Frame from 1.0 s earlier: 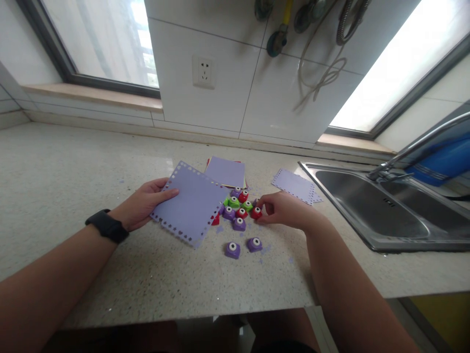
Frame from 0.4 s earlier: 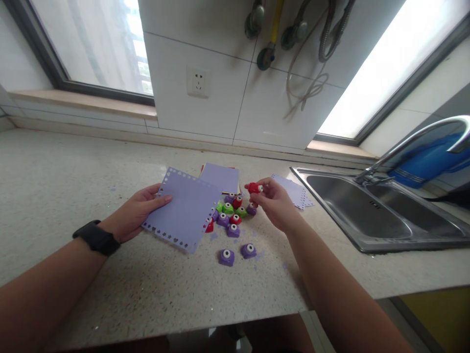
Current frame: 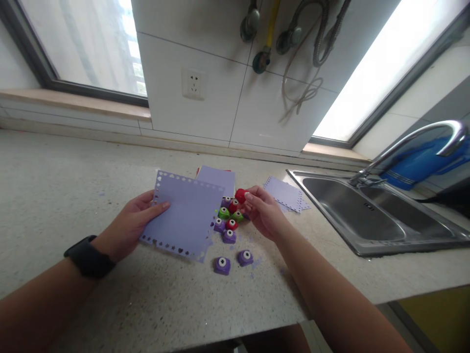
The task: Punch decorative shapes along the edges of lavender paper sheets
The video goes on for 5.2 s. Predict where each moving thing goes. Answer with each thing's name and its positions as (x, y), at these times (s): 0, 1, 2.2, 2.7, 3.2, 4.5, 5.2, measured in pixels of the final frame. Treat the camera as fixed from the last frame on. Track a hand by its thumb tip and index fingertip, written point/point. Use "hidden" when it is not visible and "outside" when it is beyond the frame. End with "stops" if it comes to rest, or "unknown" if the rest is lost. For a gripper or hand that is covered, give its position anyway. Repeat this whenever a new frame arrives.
lavender paper sheet with punched edges: (184, 215) (186, 227) (186, 229) (186, 229) (186, 231) (187, 221) (187, 219)
red craft punch: (241, 196) (240, 208) (239, 210) (240, 212) (240, 212) (231, 209) (231, 211)
left hand: (174, 204)/(176, 195) (176, 211)/(177, 205) (176, 211)/(175, 207) (178, 209)/(176, 209) (175, 210)/(172, 210) (177, 213)/(176, 205) (177, 210)/(178, 200)
right hand: (246, 194)/(249, 198) (236, 223)/(243, 203) (235, 225)/(241, 205) (235, 227)/(242, 208) (235, 229)/(242, 208) (232, 210)/(227, 208) (231, 213)/(226, 207)

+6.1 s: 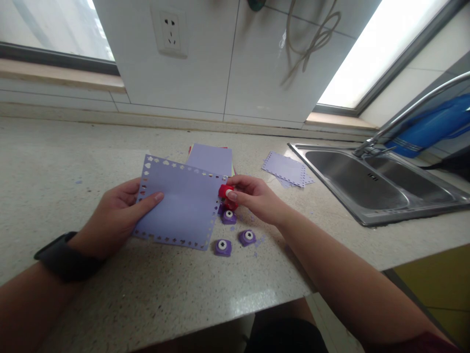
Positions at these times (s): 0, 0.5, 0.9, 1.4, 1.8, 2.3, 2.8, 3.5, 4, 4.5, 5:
lavender paper sheet with punched edges: (180, 203) (180, 203) (179, 203) (179, 202) (178, 201) (180, 203) (179, 206) (179, 207) (179, 208) (181, 209) (179, 212)
red craft punch: (227, 192) (225, 192) (228, 191) (227, 192) (227, 193) (224, 194) (225, 195) (226, 195) (227, 199) (229, 201) (233, 204)
left hand: (166, 194)/(166, 187) (166, 195)/(166, 187) (165, 194)/(164, 187) (164, 194)/(164, 186) (165, 196)/(164, 189) (166, 196)/(165, 188) (168, 195)/(167, 189) (168, 196)/(168, 189) (169, 198)/(169, 191) (171, 200)/(173, 187) (170, 204)/(169, 195)
right hand: (225, 194)/(223, 188) (225, 194)/(224, 190) (226, 194)/(224, 189) (226, 194)/(224, 189) (226, 194)/(224, 189) (223, 196)/(224, 191) (223, 198)/(224, 191) (222, 200)/(221, 193) (221, 209)/(225, 200) (221, 213)/(232, 201) (220, 219)/(237, 202)

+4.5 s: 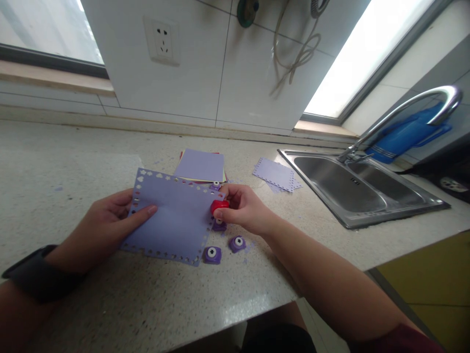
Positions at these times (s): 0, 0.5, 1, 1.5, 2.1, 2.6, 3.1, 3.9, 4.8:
lavender paper sheet with punched edges: (170, 217) (168, 220) (170, 215) (168, 209) (167, 207) (166, 205) (164, 205) (157, 195) (157, 196)
red craft punch: (219, 208) (222, 210) (224, 198) (239, 177) (238, 182) (237, 186) stops
left hand: (159, 208)/(162, 194) (159, 211)/(158, 202) (157, 207)/(157, 197) (157, 201)/(157, 191) (155, 199)/(156, 188) (154, 199)/(154, 188) (154, 198)/(153, 187) (145, 191)/(143, 181) (143, 190)/(143, 181)
right hand: (210, 220)/(222, 207) (209, 227)/(227, 209) (217, 201)/(220, 195) (234, 176)/(233, 176) (235, 186)/(234, 192) (243, 179)/(240, 181) (242, 179)/(238, 179) (230, 193)/(222, 193) (222, 228)/(217, 217)

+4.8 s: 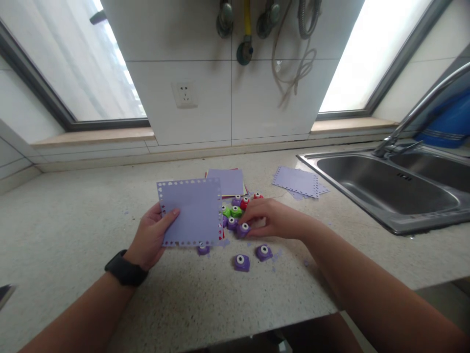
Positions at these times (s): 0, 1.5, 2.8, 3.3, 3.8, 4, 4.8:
lavender paper sheet with punched edges: (191, 213) (199, 226) (200, 228) (201, 225) stops
purple craft punch: (243, 230) (248, 201) (243, 206) stops
left hand: (181, 209)/(180, 202) (189, 217)/(184, 215) (190, 220)/(186, 213) stops
right hand: (246, 237)/(241, 228) (248, 210)/(249, 198) (241, 218)/(239, 200) (242, 209)/(237, 203) (240, 211)/(236, 203) stops

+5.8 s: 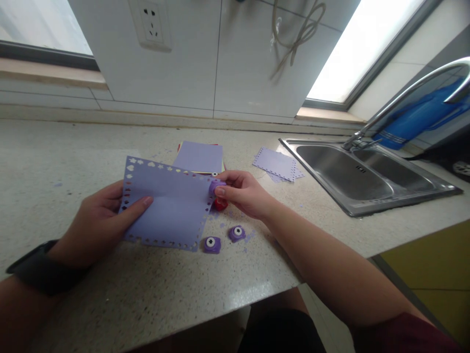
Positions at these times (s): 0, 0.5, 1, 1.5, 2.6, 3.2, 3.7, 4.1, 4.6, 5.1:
lavender paper sheet with punched edges: (167, 204) (167, 204) (167, 206) (166, 202) (161, 185) (163, 190) (169, 217) (197, 290) (281, 184) (305, 163)
purple craft punch: (217, 187) (217, 188) (218, 186) (221, 179) (235, 185) (236, 209) (236, 209) hidden hidden hidden
left hand: (153, 198)/(152, 190) (154, 199)/(152, 190) (155, 199)/(154, 190) (154, 197)/(152, 188) (143, 186)/(146, 173) (143, 186)/(147, 180) (146, 204)/(152, 194) (151, 258)/(158, 228) outside unknown
right hand: (213, 192)/(214, 188) (211, 192)/(217, 188) (210, 190)/(219, 187) (218, 180)/(220, 180) (228, 185)/(232, 186) (232, 206)/(244, 208) (238, 179)/(231, 169) (227, 250)/(237, 249) (325, 224)/(307, 214) (347, 228)/(317, 209)

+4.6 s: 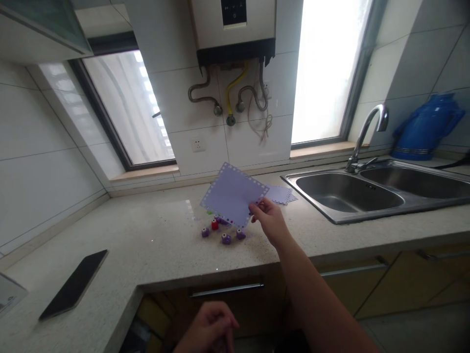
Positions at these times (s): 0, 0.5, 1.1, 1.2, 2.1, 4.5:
lavender paper sheet with punched edges: (234, 195) (236, 188) (227, 239) (225, 252) (207, 232) (223, 164)
right hand: (248, 205)/(251, 207) (250, 204)/(252, 204) (244, 221)/(243, 222) (241, 227)/(240, 228) (234, 251)/(236, 254) outside/(215, 351)

